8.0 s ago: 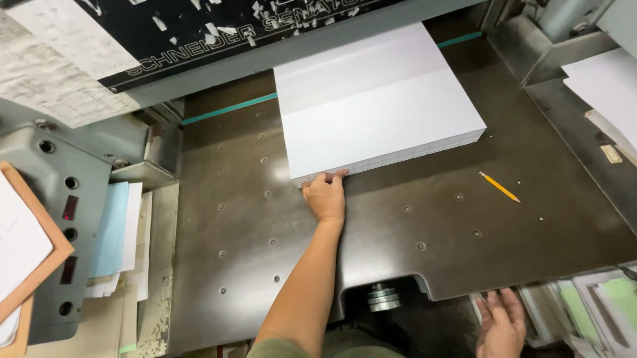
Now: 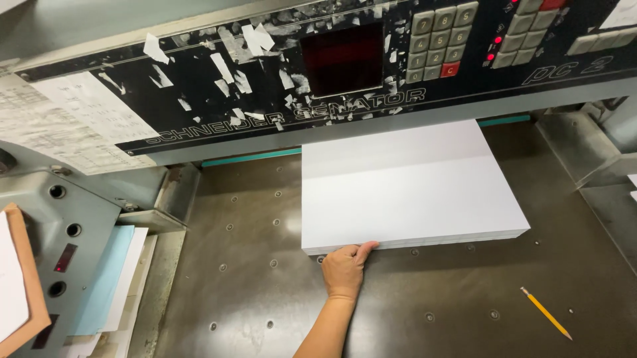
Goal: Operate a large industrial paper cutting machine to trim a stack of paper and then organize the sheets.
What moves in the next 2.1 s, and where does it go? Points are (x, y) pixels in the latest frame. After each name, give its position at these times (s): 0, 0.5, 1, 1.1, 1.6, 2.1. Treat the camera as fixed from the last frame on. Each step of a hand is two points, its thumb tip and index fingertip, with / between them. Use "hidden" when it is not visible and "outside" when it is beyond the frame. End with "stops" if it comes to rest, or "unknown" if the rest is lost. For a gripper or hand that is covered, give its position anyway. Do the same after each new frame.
stack of white paper: (403, 187) (406, 191) (406, 187) (404, 180) (400, 182) (403, 173)
left hand: (376, 242)/(362, 258) (378, 244)/(363, 262) (378, 242)/(362, 257) (379, 246)/(364, 261) (299, 231)/(299, 217) (317, 225)/(311, 203)

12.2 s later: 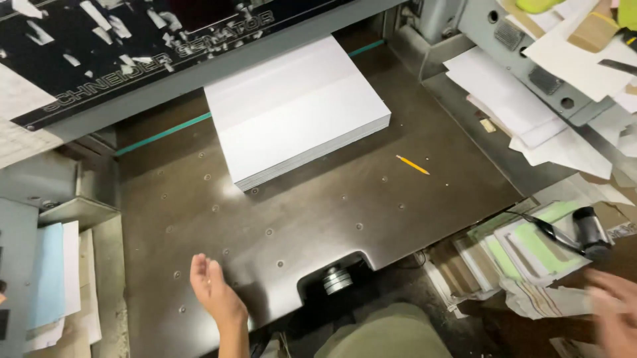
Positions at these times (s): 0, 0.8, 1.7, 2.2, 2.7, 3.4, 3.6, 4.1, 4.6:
stack of white paper: (292, 109) (280, 104) (287, 111) (276, 112) (274, 110) stops
left hand: (213, 266)/(199, 256) (210, 182)/(204, 173) (219, 186)/(206, 174) (220, 185)/(209, 170) (219, 183)/(207, 165) (218, 182)/(206, 165) (217, 179)/(206, 160) stops
right hand: (593, 293)/(600, 284) (386, 128)/(393, 112) (380, 108)/(379, 98) (360, 111)/(363, 96) (362, 112)/(364, 96) (358, 110)/(360, 94) (359, 110)/(361, 95) (355, 106)/(356, 91) (355, 106)/(356, 91)

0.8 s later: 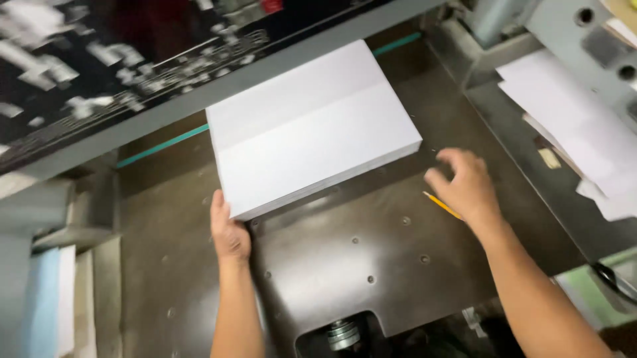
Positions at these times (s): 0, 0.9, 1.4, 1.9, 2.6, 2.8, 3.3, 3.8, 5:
stack of white paper: (309, 129) (315, 138) (303, 137) (301, 136) (299, 134) (299, 134) (296, 132) (296, 131) (285, 146)
left hand: (225, 206)/(221, 192) (233, 210)/(223, 193) (234, 211)/(225, 190) (232, 210)/(223, 188) (232, 208)/(223, 186) (231, 206)/(223, 182) (231, 202)/(225, 178) (232, 202)/(225, 178) outside
right hand: (428, 171)/(439, 152) (424, 144)/(423, 131) (399, 144)/(405, 124) (401, 145)/(407, 125) (397, 141)/(402, 122) (398, 142)/(402, 123) (394, 135)/(398, 116) (394, 135)/(397, 117) (541, 298)/(545, 298)

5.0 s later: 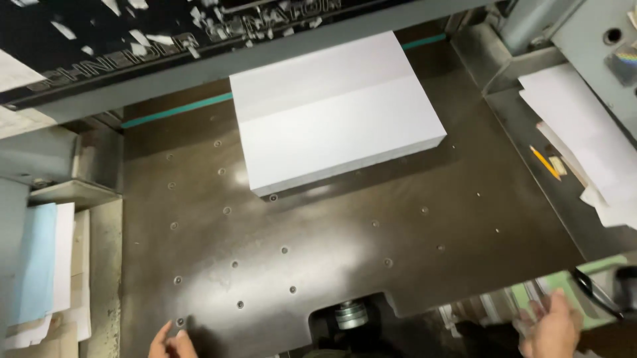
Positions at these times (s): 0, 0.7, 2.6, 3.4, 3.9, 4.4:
right hand: (554, 292)/(556, 295) (508, 272)/(523, 289) unknown

